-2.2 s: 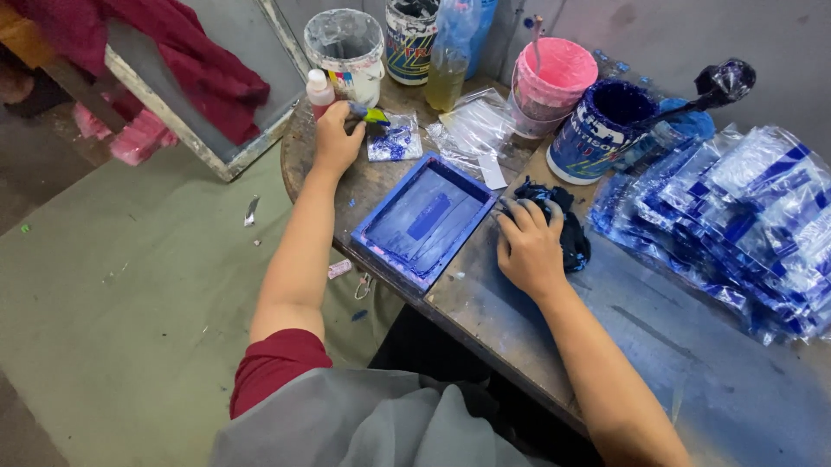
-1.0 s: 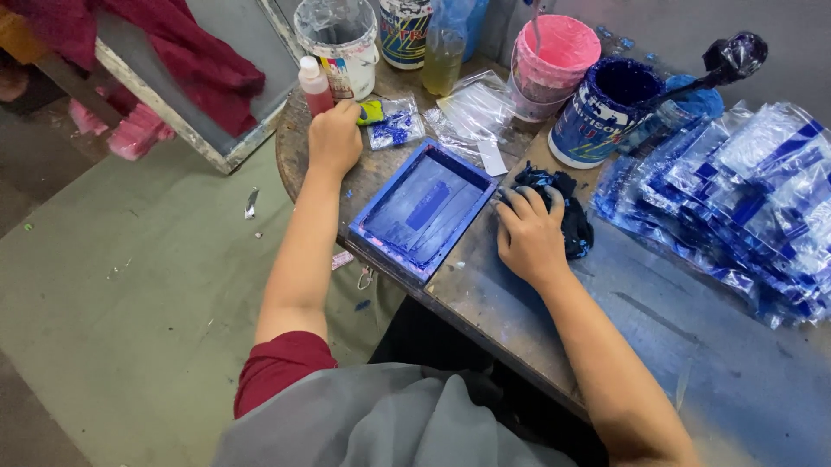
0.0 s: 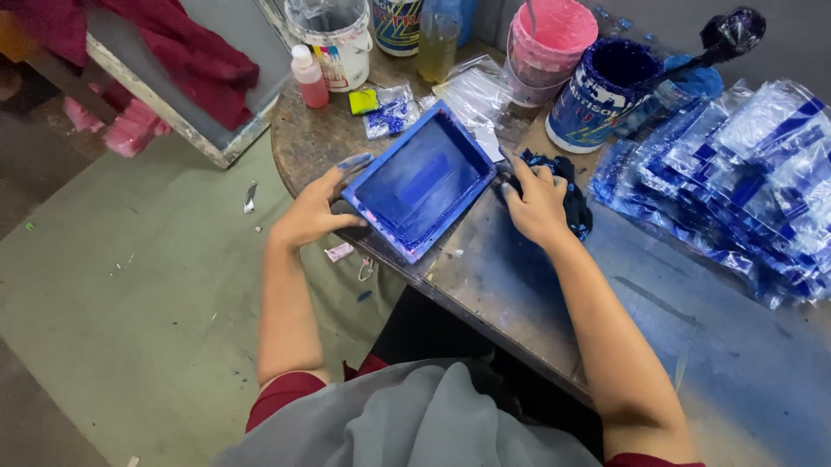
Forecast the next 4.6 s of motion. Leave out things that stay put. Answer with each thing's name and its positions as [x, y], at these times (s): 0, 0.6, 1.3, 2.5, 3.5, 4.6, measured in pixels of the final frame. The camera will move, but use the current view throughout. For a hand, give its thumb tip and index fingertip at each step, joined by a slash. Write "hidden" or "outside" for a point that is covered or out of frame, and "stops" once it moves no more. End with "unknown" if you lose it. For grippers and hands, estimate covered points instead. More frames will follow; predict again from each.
blue screen-printing frame: [419, 183] [423, 158] [569, 223] [598, 212] [584, 240] [567, 243]
black cloth with blue spots: [553, 195] [551, 198] [687, 284] [689, 286] [696, 276] [652, 265]
small dark rag: [338, 197] [337, 162] [504, 166] [523, 135] [526, 162] [526, 171]
left hand: [370, 229]/[367, 158] [357, 177]/[349, 115] [511, 183]/[538, 160] [537, 151]/[549, 121] [527, 168]/[544, 162] [538, 184]/[541, 176]
right hand: [509, 187]/[507, 155] [519, 185]/[517, 143] [702, 268]/[692, 235] [697, 268]/[704, 236] [682, 268]/[679, 240] [598, 266]/[604, 241]

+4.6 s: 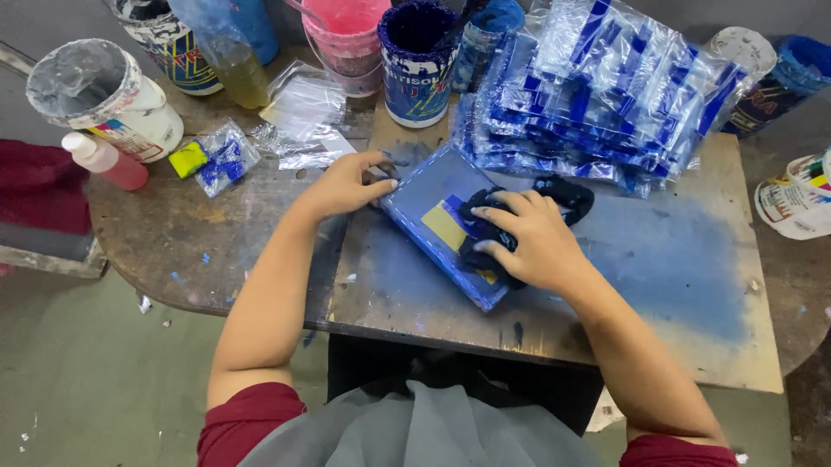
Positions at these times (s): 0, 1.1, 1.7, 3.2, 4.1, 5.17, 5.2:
blue screen-printing frame: [454, 223] [471, 244] [477, 247] [497, 269] stops
black cloth with blue spots: [526, 221] [546, 207] [607, 181] [540, 226] [538, 212] [546, 207] [546, 207]
small dark rag: [380, 176] [398, 199] hidden [422, 213] [429, 206] stops
left hand: [397, 185]/[399, 174] [412, 239]/[425, 166] [434, 270]/[435, 179] [437, 220]/[425, 217] [441, 215]/[430, 212] stops
right hand: [482, 242]/[478, 215] [571, 186]/[563, 162] [642, 167]/[641, 147] [529, 220]/[520, 211] [475, 228]/[469, 217] [485, 214]/[488, 214] [487, 213]/[490, 214]

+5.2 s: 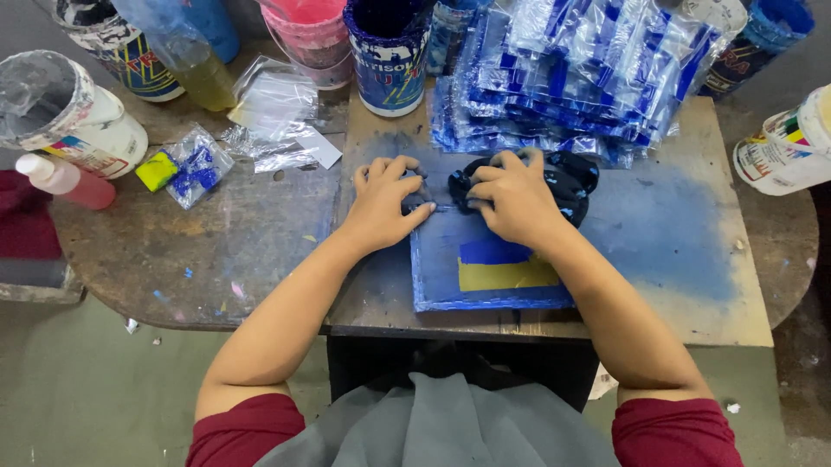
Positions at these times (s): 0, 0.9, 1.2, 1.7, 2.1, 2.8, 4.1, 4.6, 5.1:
black cloth with blue spots: [535, 188] [599, 193] [592, 180] [533, 231] [536, 230] [538, 228] [524, 262] [600, 247] [523, 270]
right hand: [477, 200]/[479, 200] [602, 165]/[592, 163] [607, 155]/[598, 144] [467, 221]/[458, 220] [451, 250]/[441, 244] [456, 252]/[451, 256] [430, 256]/[429, 259] [559, 254]/[555, 251] [431, 257]/[423, 255]

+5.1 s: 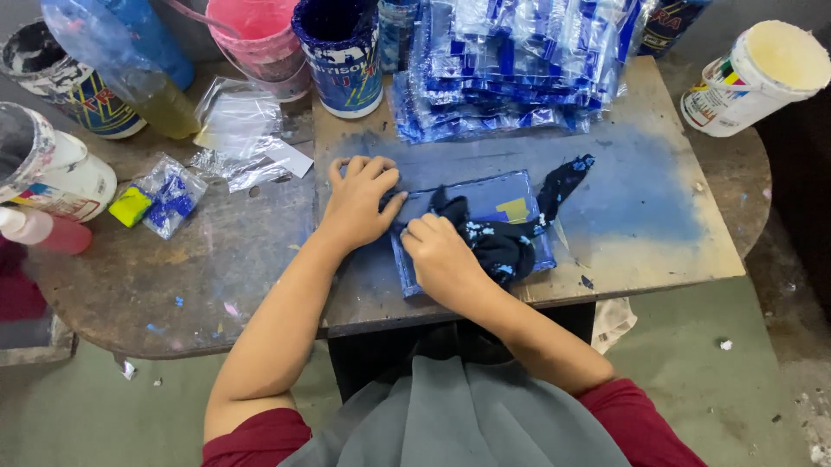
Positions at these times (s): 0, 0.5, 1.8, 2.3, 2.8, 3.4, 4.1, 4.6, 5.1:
blue screen-printing frame: [473, 232] [464, 230] [468, 230] [469, 229] [458, 213] [430, 184] stops
black cloth with blue spots: [504, 243] [558, 221] [543, 266] [519, 277] [546, 257] [496, 224] [532, 223] [503, 222] [489, 223]
small dark rag: [390, 198] [385, 244] [390, 258] [391, 261] [385, 249] [357, 215] stops
left hand: [401, 193]/[390, 195] [410, 286]/[418, 204] [413, 301]/[421, 195] [412, 300]/[422, 198] [407, 286]/[416, 182] [390, 252]/[381, 151] stops
right hand: [415, 245]/[407, 245] [532, 220]/[531, 213] [484, 283]/[477, 278] [456, 285]/[445, 282] [514, 225]/[508, 224] [423, 221]/[421, 228] [512, 190]/[506, 202] [434, 222]/[432, 235] [450, 202]/[442, 214]

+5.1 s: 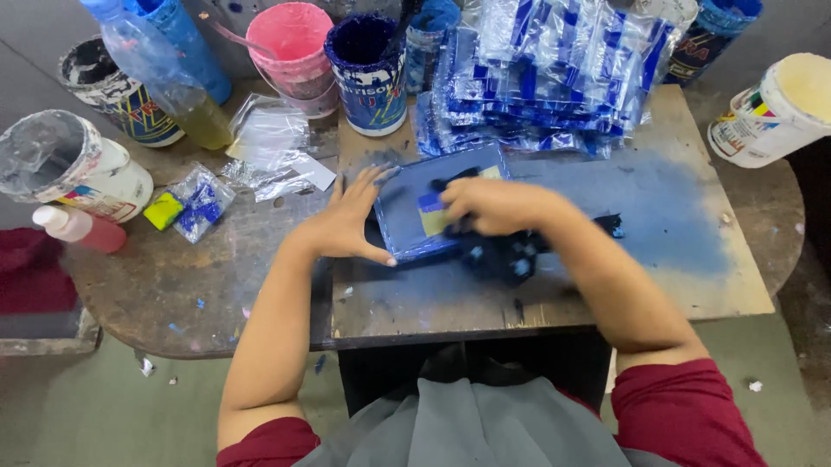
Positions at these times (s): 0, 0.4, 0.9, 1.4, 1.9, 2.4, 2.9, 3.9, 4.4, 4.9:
black cloth with blue spots: [504, 244] [540, 231] [523, 218] [497, 225] [511, 220] [497, 225] [479, 220] [482, 228] [467, 231] [480, 236]
left hand: [403, 268]/[398, 169] [399, 265]/[388, 166] [402, 264]/[391, 167] [405, 264]/[395, 165] [404, 266]/[393, 167] [404, 266]/[389, 163] [399, 263]/[384, 156] stops
right hand: [466, 222]/[457, 233] [499, 215]/[492, 219] [485, 153]/[481, 150] [411, 239]/[403, 238] [485, 158]/[484, 161] [422, 214]/[411, 208] [396, 239]/[381, 240] [400, 216]/[404, 227] [394, 195]/[395, 203] [407, 226]/[404, 232]

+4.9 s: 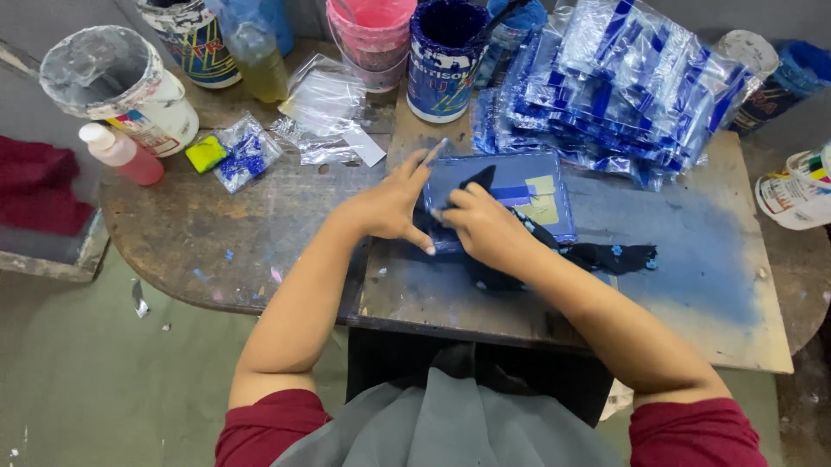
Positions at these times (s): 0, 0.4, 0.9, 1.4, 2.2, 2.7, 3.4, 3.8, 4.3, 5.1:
blue screen-printing frame: [497, 202] [498, 201] [503, 203] [499, 201] [498, 203] [507, 204] [517, 205] [529, 198] stops
black cloth with blue spots: [526, 244] [515, 234] [575, 244] [559, 275] [531, 256] [564, 274] [642, 261] [651, 258] [777, 173] [755, 160]
left hand: [440, 256]/[445, 146] [439, 259]/[449, 152] [440, 258]/[443, 157] [442, 257]/[443, 156] [442, 259]/[443, 153] [447, 258]/[462, 167] [490, 243]/[504, 223] [617, 270]/[642, 235] [770, 165]/[769, 175] [556, 189]/[560, 167]
right hand: [453, 220]/[449, 225] [477, 167]/[471, 169] [571, 186]/[566, 191] [545, 234]/[539, 235] [483, 195]/[481, 188] [535, 338]/[528, 291] [604, 286]/[621, 238] [619, 286]/[638, 246] [734, 197]/[743, 181] [702, 197]/[699, 178]

